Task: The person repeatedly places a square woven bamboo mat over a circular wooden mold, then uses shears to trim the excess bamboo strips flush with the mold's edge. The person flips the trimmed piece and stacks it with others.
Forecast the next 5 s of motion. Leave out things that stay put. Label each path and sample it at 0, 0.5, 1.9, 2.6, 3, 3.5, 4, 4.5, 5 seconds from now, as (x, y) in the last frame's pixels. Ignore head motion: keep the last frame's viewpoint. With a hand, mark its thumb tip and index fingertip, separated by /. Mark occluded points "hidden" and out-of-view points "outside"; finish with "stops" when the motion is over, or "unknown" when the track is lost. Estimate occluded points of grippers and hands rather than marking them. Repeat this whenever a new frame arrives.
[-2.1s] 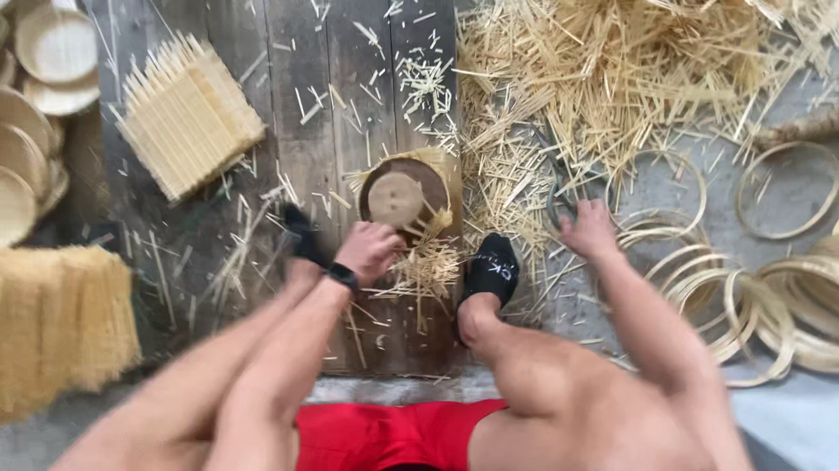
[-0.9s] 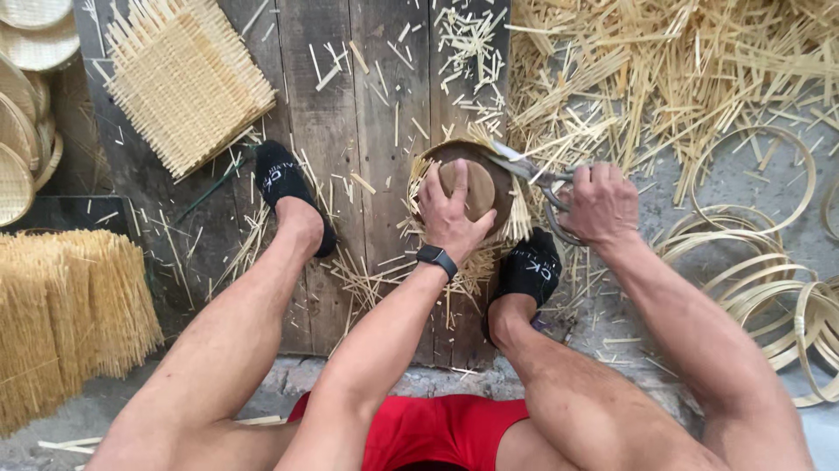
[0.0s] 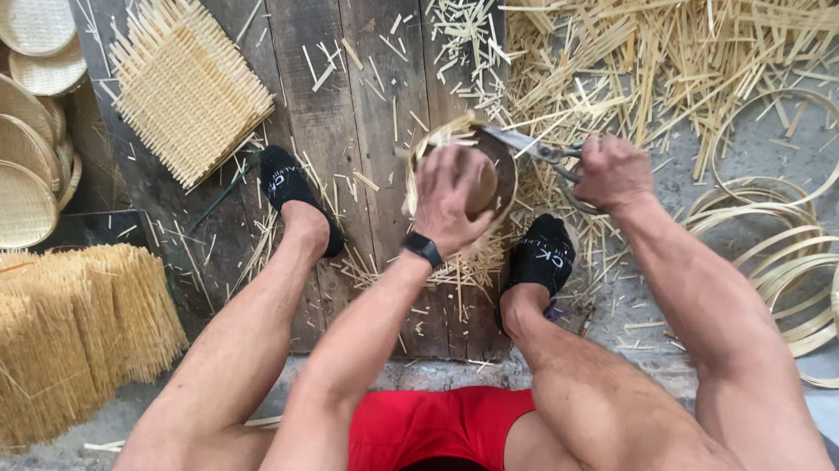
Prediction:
large metal shears: (548, 154) (547, 154) (548, 147) (556, 155) (555, 153) (566, 156) (564, 160) (558, 160) (556, 150)
round wooden mold: (465, 178) (463, 172) (465, 178) (466, 177) (466, 181) (471, 180) (470, 184) (467, 192) (466, 196)
round woven bamboo tray with rim: (464, 175) (459, 172) (461, 175) (463, 173) (466, 177) (471, 178) (470, 184) (467, 192) (466, 196)
left hand: (485, 214)/(476, 151) (490, 203)/(453, 145) (478, 216)/(465, 145) (480, 217)/(491, 166) (475, 222)/(488, 158) (496, 218)/(488, 154) (485, 221)/(500, 166) (459, 232)/(501, 196) (457, 239)/(501, 207)
right hand: (582, 164)/(594, 163) (576, 159)/(593, 160) (561, 164)/(592, 145) (577, 153)/(595, 157) (572, 150)/(590, 156) (591, 157)/(602, 163) (588, 168)/(608, 167) (581, 174)/(603, 163) (573, 166)/(585, 164)

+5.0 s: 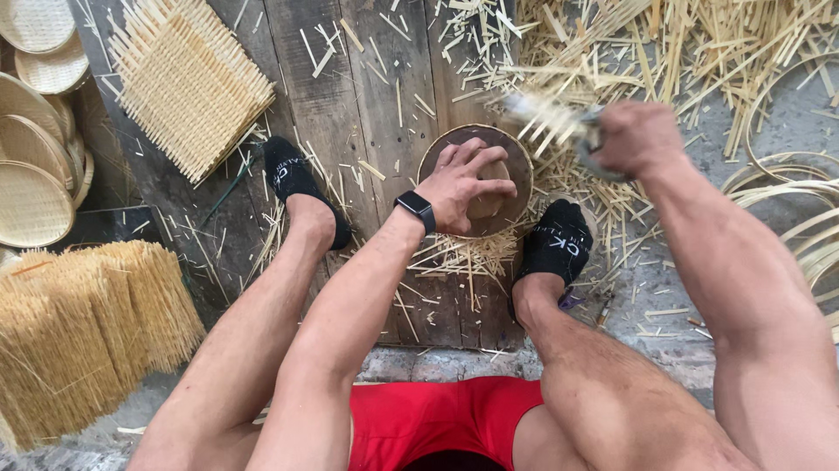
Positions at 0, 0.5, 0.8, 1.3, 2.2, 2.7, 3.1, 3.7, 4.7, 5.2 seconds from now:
large metal shears: (572, 128) (667, 75) stops
round wooden mold: (476, 179) (478, 173) (486, 176) (485, 178) (484, 163) (469, 167) (476, 151) (492, 144) (463, 137) (448, 133)
round woven bamboo tray with rim: (476, 179) (478, 173) (486, 176) (485, 178) (484, 163) (464, 164) (462, 142) (480, 133) hidden hidden
left hand: (468, 225)/(513, 191) (428, 112)/(418, 109) (488, 114)/(479, 110) (452, 102)/(444, 100) (463, 198)/(460, 188) (438, 181)/(443, 163) (444, 167)/(430, 140) (457, 163)/(452, 129) (425, 120)/(425, 112) (212, 104)/(196, 84)
right hand: (592, 143)/(605, 141) (594, 146)/(605, 134) (525, 153)/(530, 151) (530, 165)/(539, 166) (526, 188)/(519, 187) (504, 179)/(542, 125) (470, 168)/(514, 123) (490, 167)/(519, 138) (523, 134)/(490, 141) (546, 212)/(538, 205)

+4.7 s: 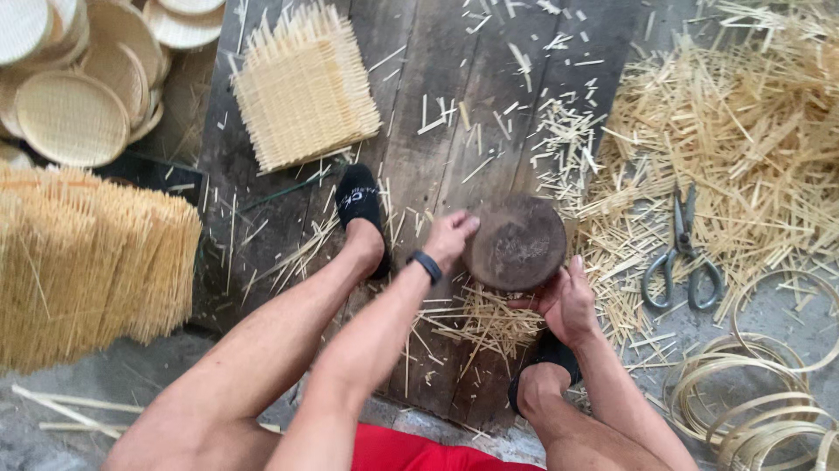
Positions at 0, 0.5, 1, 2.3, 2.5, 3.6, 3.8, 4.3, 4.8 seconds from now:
square woven bamboo mat: (304, 89) (304, 89) (334, 93) (502, 235) (503, 235) (501, 261) stops
left hand: (489, 216)/(485, 209) (311, 129)/(307, 109) (332, 131)/(325, 131) (456, 222)/(448, 209) (455, 222)/(452, 206) (484, 248)/(491, 199) (484, 248)/(489, 201) (481, 249)/(494, 204) (480, 247)/(498, 189)
right hand: (569, 260)/(536, 253) (555, 327)/(548, 318) (556, 309)/(544, 306) (546, 258)/(551, 251) (543, 261)/(546, 256) (521, 273)/(543, 200) (521, 273)/(540, 207) (518, 272)/(533, 209) (516, 270)/(534, 212)

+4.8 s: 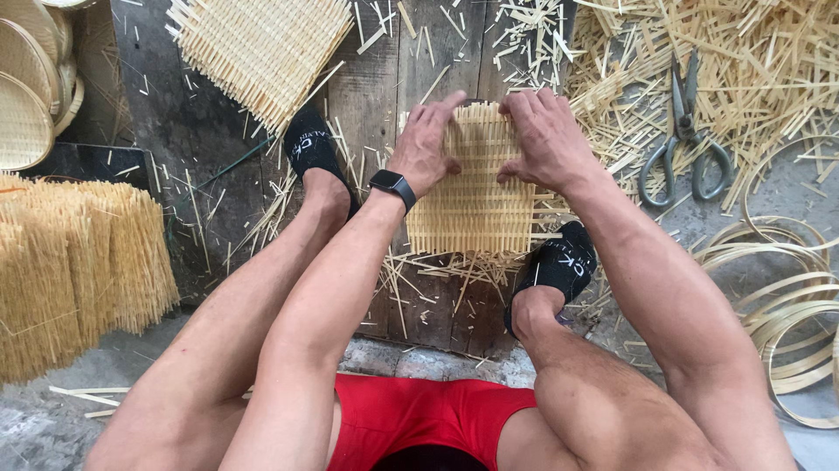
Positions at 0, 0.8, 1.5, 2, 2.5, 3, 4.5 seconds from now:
square woven bamboo mat: (472, 178) (471, 180) (469, 181) (470, 179) (474, 137) (475, 153) (461, 165)
thin bamboo hoop: (801, 194) (801, 194) (801, 194) (801, 194) (801, 194) (801, 194) (819, 212)
left hand: (455, 166)/(460, 92) (456, 169)/(450, 113) (454, 167)/(458, 116) (455, 160)/(460, 108) (429, 159)/(416, 140) (421, 166)/(406, 151) (454, 217)/(467, 169)
right hand: (497, 184)/(507, 113) (495, 185)/(503, 111) (495, 181)/(500, 111) (496, 184)/(500, 101) (520, 167)/(530, 158) (525, 174)/(535, 162) (749, 234)/(750, 234)

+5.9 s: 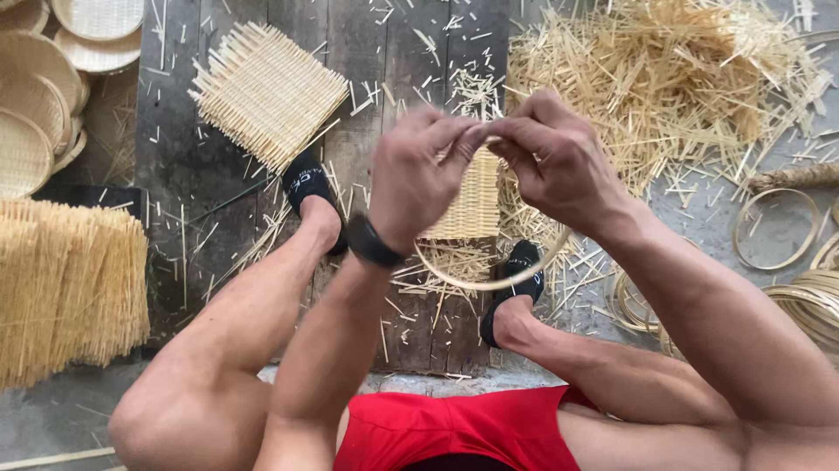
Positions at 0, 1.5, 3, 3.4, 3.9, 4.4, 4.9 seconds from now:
thin bamboo hoop: (492, 209) (474, 201) (441, 185) (440, 189) (438, 187) (438, 186) (442, 172)
left hand: (476, 141)/(474, 134) (436, 139)/(419, 156) (393, 194)/(388, 191) (391, 192)/(388, 184) (395, 196)/(389, 189) (395, 196)/(389, 191) (441, 161)/(445, 157)
right hand: (495, 145)/(495, 133) (515, 142)/(532, 173) (486, 193)/(489, 187) (481, 185)/(486, 181) (483, 187)/(488, 184) (482, 192)/(489, 187) (419, 227)/(416, 193)

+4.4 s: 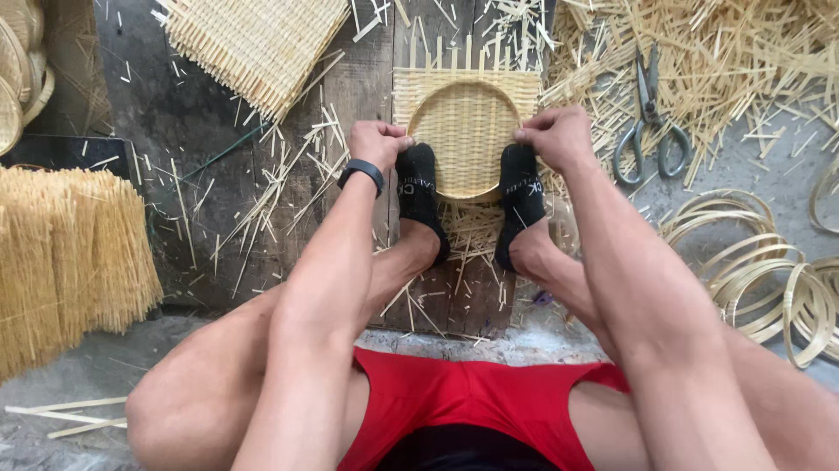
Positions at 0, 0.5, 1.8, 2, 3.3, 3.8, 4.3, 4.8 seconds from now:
large metal shears: (650, 120) (650, 120) (650, 120) (650, 120) (569, 147) (570, 151) (552, 156) (559, 148)
round wooden mold: hidden hidden (481, 115) (477, 139) (487, 148) (489, 160) stops
square woven bamboo mat: (465, 133) (480, 131) (492, 114) (488, 139) (493, 144) (499, 158) stops
thin bamboo hoop: (464, 139) (474, 140) (481, 114) (477, 140) (487, 148) (489, 160) stops
left hand: (411, 138)/(404, 132) (467, 96)/(472, 90) (471, 129)/(499, 98) (461, 175)/(482, 162) (496, 182)/(481, 111) (477, 194)/(501, 120) (494, 195)/(493, 126) (477, 200)/(514, 142)
right hand: (515, 134)/(524, 127) (439, 179)/(436, 138) (732, 129)/(734, 132) (659, 157)/(667, 148) (588, 161)/(599, 159) (577, 166)/(593, 163) (561, 175)/(579, 167) (575, 167)/(588, 166)

